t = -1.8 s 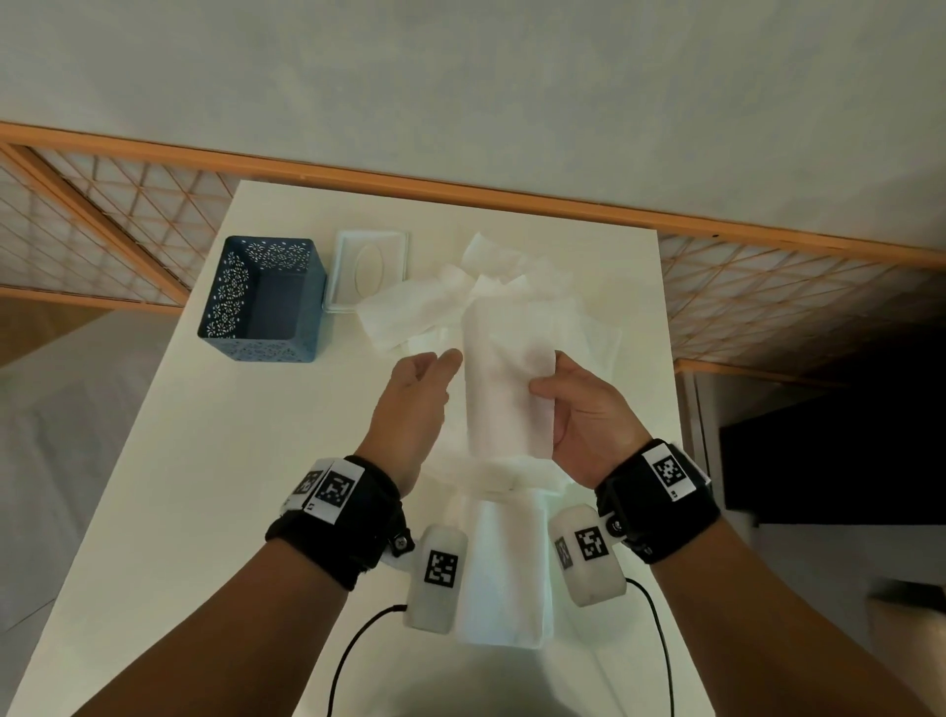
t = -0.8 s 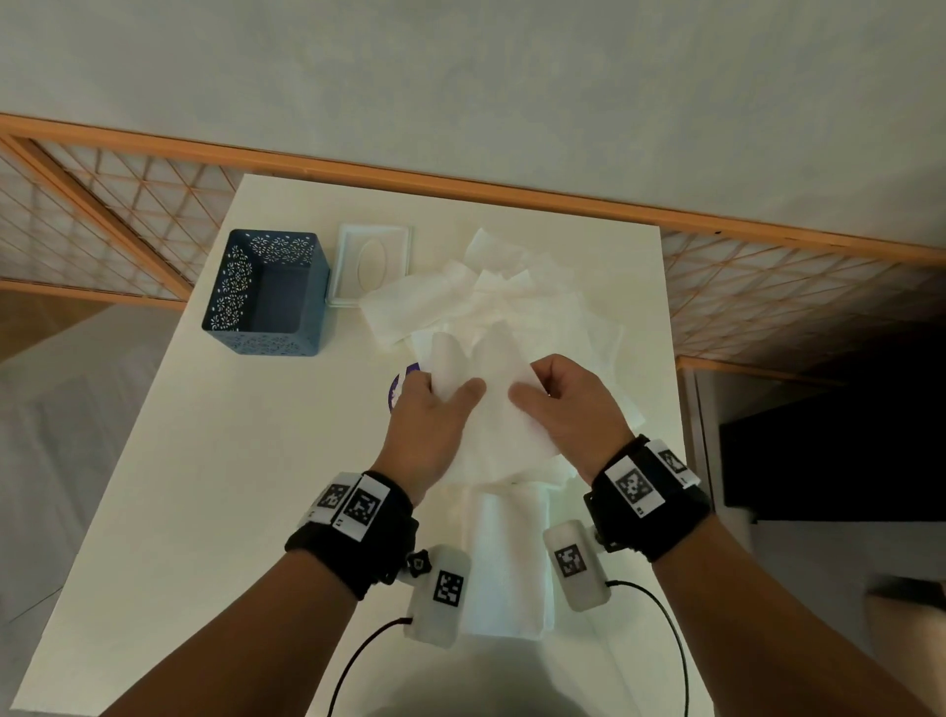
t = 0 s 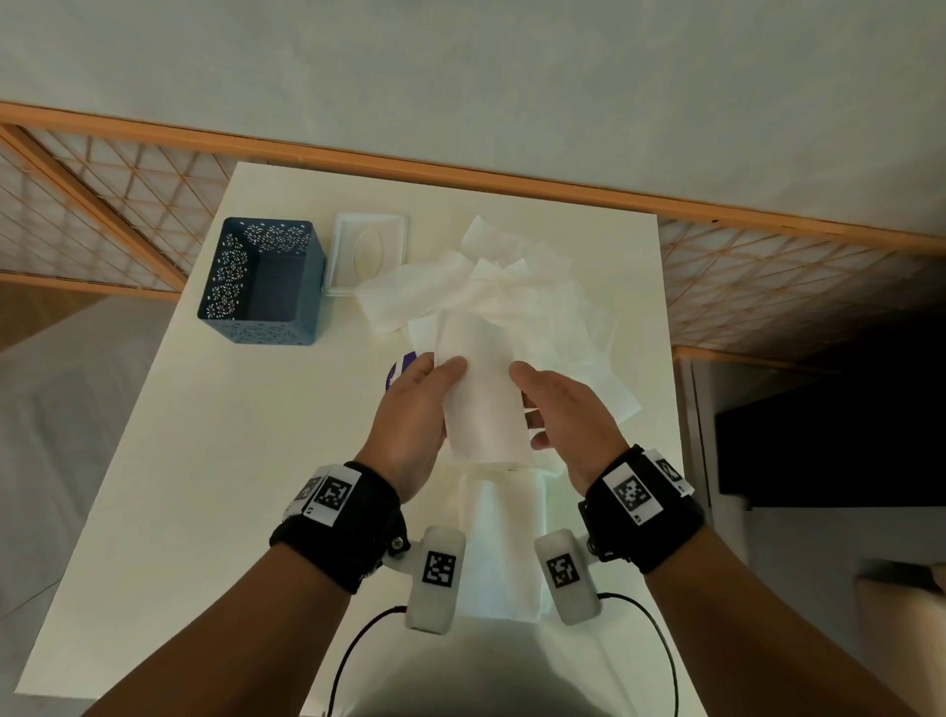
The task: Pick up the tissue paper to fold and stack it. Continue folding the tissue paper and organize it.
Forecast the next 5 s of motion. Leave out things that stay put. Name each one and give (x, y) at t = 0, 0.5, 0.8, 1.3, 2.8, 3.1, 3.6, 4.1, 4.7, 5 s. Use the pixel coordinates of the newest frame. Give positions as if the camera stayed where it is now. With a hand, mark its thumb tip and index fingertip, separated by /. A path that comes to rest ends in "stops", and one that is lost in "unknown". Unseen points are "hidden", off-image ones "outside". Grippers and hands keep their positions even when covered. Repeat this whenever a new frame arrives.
white tissue sheet: (482, 387) (485, 471) (497, 539) (502, 542) stops
white tissue sheet: hidden hidden hidden hidden (493, 363) (517, 380) (528, 377) (520, 383) (492, 384) (490, 393)
left hand: (456, 366)/(470, 361) (464, 453)/(455, 464) (475, 521)/(462, 531) (474, 516)/(443, 537) (473, 374)/(459, 387) (534, 408)/(504, 369) (518, 382)/(512, 406) (478, 366)/(477, 394) (455, 374)/(451, 387) (446, 349)/(460, 362)
right hand: (515, 365)/(507, 392) (517, 465)/(524, 478) (528, 528)/(536, 550) (536, 516)/(558, 524) (525, 357)/(530, 372) (529, 367)/(534, 373) (533, 368)/(520, 375) (543, 399)/(528, 390) (557, 392)/(587, 349) (549, 369)/(529, 356)

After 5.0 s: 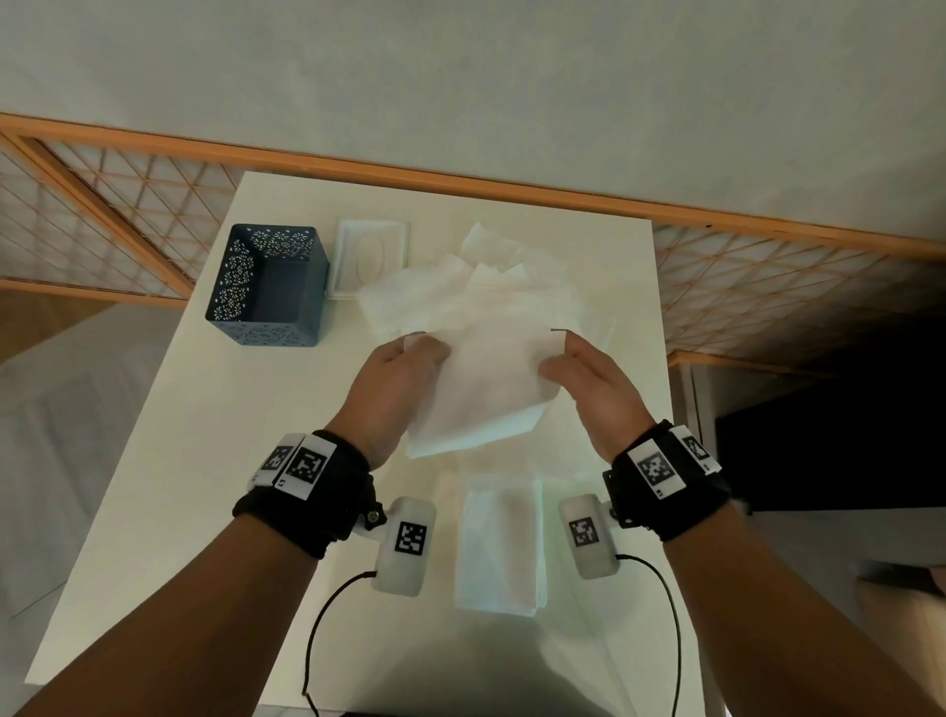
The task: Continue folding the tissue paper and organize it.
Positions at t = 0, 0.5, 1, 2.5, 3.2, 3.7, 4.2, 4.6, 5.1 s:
white tissue sheet: (485, 387) (466, 390) (400, 507) (446, 662) (457, 691) (445, 584) (495, 588) (498, 582) (497, 561)
left hand: (442, 345)/(455, 358) (406, 339)/(419, 343) (381, 397)/(393, 407) (407, 440)/(432, 427) (422, 434)/(428, 442) (416, 445)/(415, 432) (373, 433)/(369, 441) (387, 472)/(377, 450) (376, 448)/(370, 432)
right hand: (541, 364)/(522, 352) (539, 353)/(526, 357) (543, 364)/(533, 372) (559, 449)/(537, 421) (585, 453)/(568, 474) (532, 447)/(532, 449) (552, 449)/(547, 456) (513, 490)/(515, 490) (498, 484)/(502, 472)

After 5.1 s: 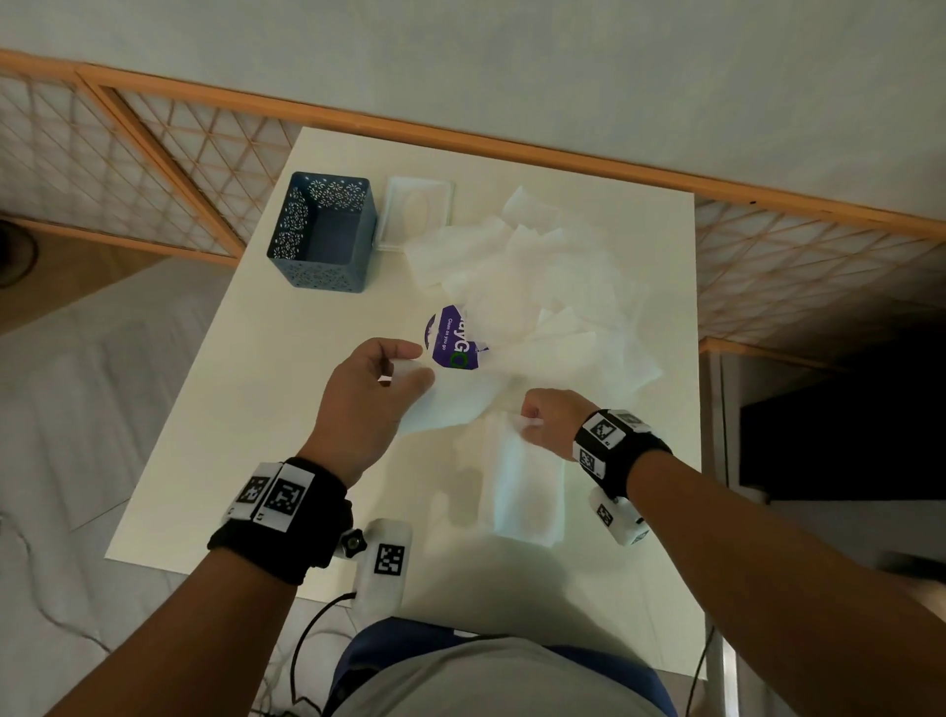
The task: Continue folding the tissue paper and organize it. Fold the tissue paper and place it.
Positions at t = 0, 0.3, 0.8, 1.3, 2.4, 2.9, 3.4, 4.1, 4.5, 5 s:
white tissue sheet: (525, 476) (524, 476) (529, 518) (529, 518) (529, 518) hidden hidden hidden hidden hidden
white tissue sheet: (448, 398) (455, 399) (517, 386) (530, 372) (531, 416) (523, 456) (523, 469) (527, 472) (536, 444) (550, 400)
left hand: (422, 369)/(418, 354) (432, 372)/(426, 357) (502, 362)/(494, 338) (479, 350)/(476, 307) (503, 357)/(493, 354) (504, 420)/(494, 428) (495, 463)/(483, 465) (498, 459)/(488, 468) (513, 432)/(504, 443) (514, 411)/(503, 426)
right hand: (525, 426)/(530, 417) (523, 425)/(537, 414) (617, 314)/(564, 338) (596, 373)/(597, 322) (562, 385)/(548, 399) (557, 444)/(578, 474) (560, 454)/(557, 448) (564, 463)/(574, 481) (566, 430)/(550, 464) (589, 398)/(577, 404)

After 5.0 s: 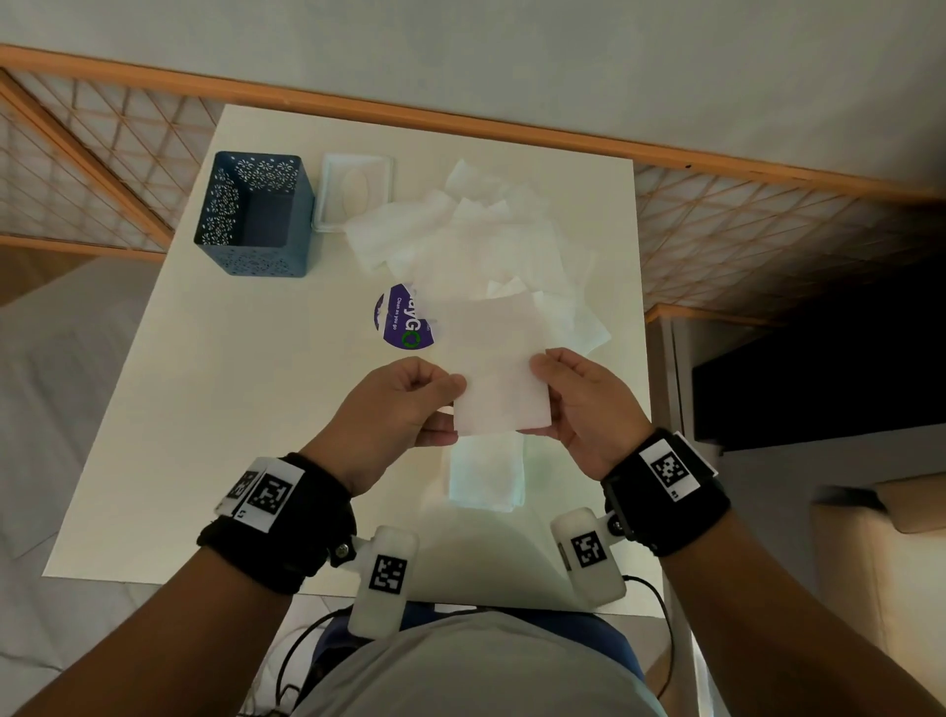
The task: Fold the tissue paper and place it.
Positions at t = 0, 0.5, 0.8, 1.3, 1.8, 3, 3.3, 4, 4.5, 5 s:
white tissue sheet: (495, 365) (496, 374) (485, 438) (482, 443) (427, 418) (404, 424) (400, 421) (481, 424) (491, 434) (484, 431)
white tissue sheet: hidden hidden hidden hidden (501, 369) (480, 448) (477, 448) hidden hidden hidden
left hand: (460, 379)/(450, 394) (454, 385)/(450, 387) (454, 448)/(440, 446) (446, 433)/(432, 445) (446, 437)/(431, 457) (403, 430)/(403, 442) (404, 426)/(400, 437) (453, 413)/(439, 420) (466, 435)/(440, 431) (502, 436)/(477, 447)
right hand: (534, 360)/(523, 367) (529, 387)/(520, 388) (510, 444)/(520, 433) (510, 442)/(514, 436) (537, 380)/(537, 374) (508, 463)/(518, 464) (500, 451)/(519, 450) (507, 413)/(507, 419) (511, 418)/(531, 435) (515, 409)/(493, 426)

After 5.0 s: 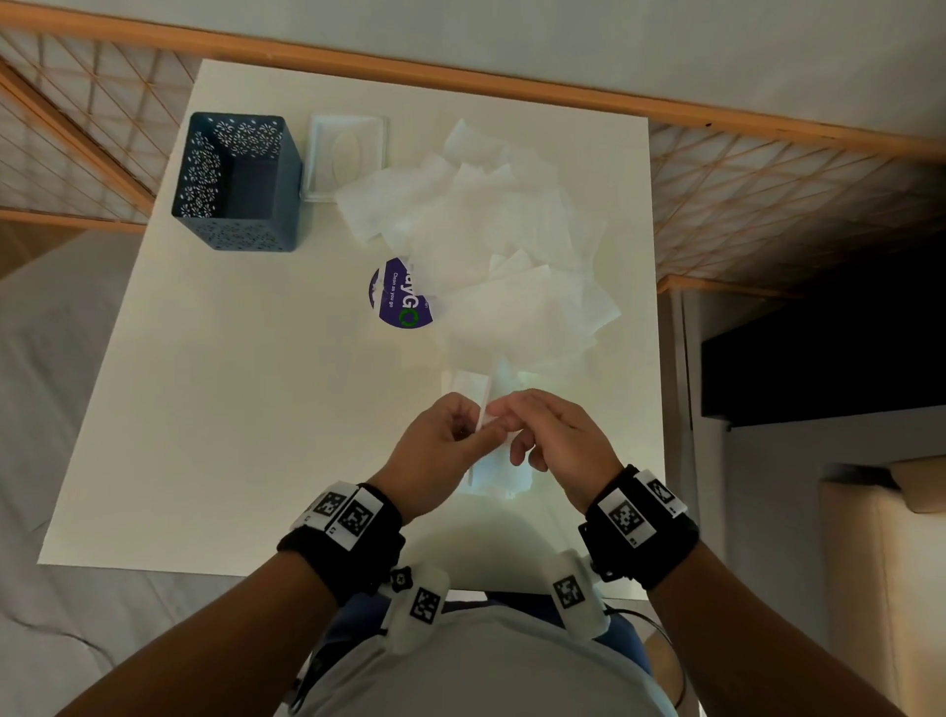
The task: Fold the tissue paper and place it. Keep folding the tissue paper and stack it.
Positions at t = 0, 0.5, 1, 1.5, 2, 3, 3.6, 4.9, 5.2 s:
white tissue sheet: (485, 421) (507, 428) (481, 433) (488, 440) stops
white tissue sheet: hidden (516, 315) (516, 315) (509, 319) (490, 295) (515, 245) (514, 252) (501, 253) (518, 318)
left hand: (504, 424)/(478, 435) (475, 411)/(479, 426) (445, 424)/(441, 438) (486, 438)/(488, 413) (487, 441)/(500, 413) (510, 322)/(499, 302) (498, 233)/(491, 270) (426, 183)/(451, 197) (464, 200)/(415, 167)
right hand: (519, 395)/(495, 413) (519, 417)/(506, 417) (495, 431)/(524, 441) (558, 346)/(585, 353) (539, 305)/(549, 302) (560, 280)/(555, 279) (525, 278)/(512, 274) (572, 241)/(583, 199) (594, 261)/(609, 203)

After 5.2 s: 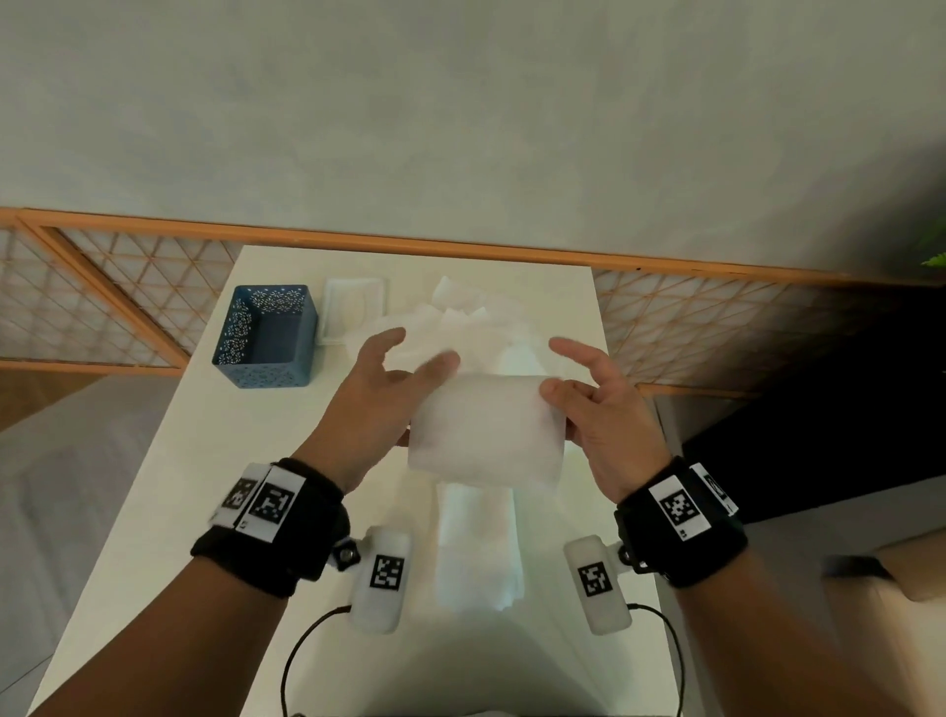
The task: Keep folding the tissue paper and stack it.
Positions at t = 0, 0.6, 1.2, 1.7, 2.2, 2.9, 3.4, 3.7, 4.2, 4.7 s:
white tissue sheet: (486, 429) (487, 462) (493, 496) (490, 539) (479, 536) stops
white tissue sheet: hidden hidden hidden (531, 405) (531, 405) (528, 387) (475, 397) (513, 385) (483, 402) (475, 418)
left hand: (449, 351)/(413, 328) (451, 417)/(452, 418) (470, 450)/(473, 462) (460, 526)/(453, 546) (447, 541)/(435, 557) (445, 528)/(423, 549) (483, 469)/(464, 456) (534, 445)/(491, 369) (466, 382)/(477, 385) (438, 359)/(471, 372)
right hand: (546, 384)/(551, 344) (534, 422)/(534, 412) (523, 441)/(529, 408) (492, 501)/(495, 505) (491, 504)/(505, 504) (496, 433)/(522, 404) (522, 384)/(527, 398) (513, 368)/(519, 384) (532, 344)/(505, 367) (497, 389)/(493, 382)

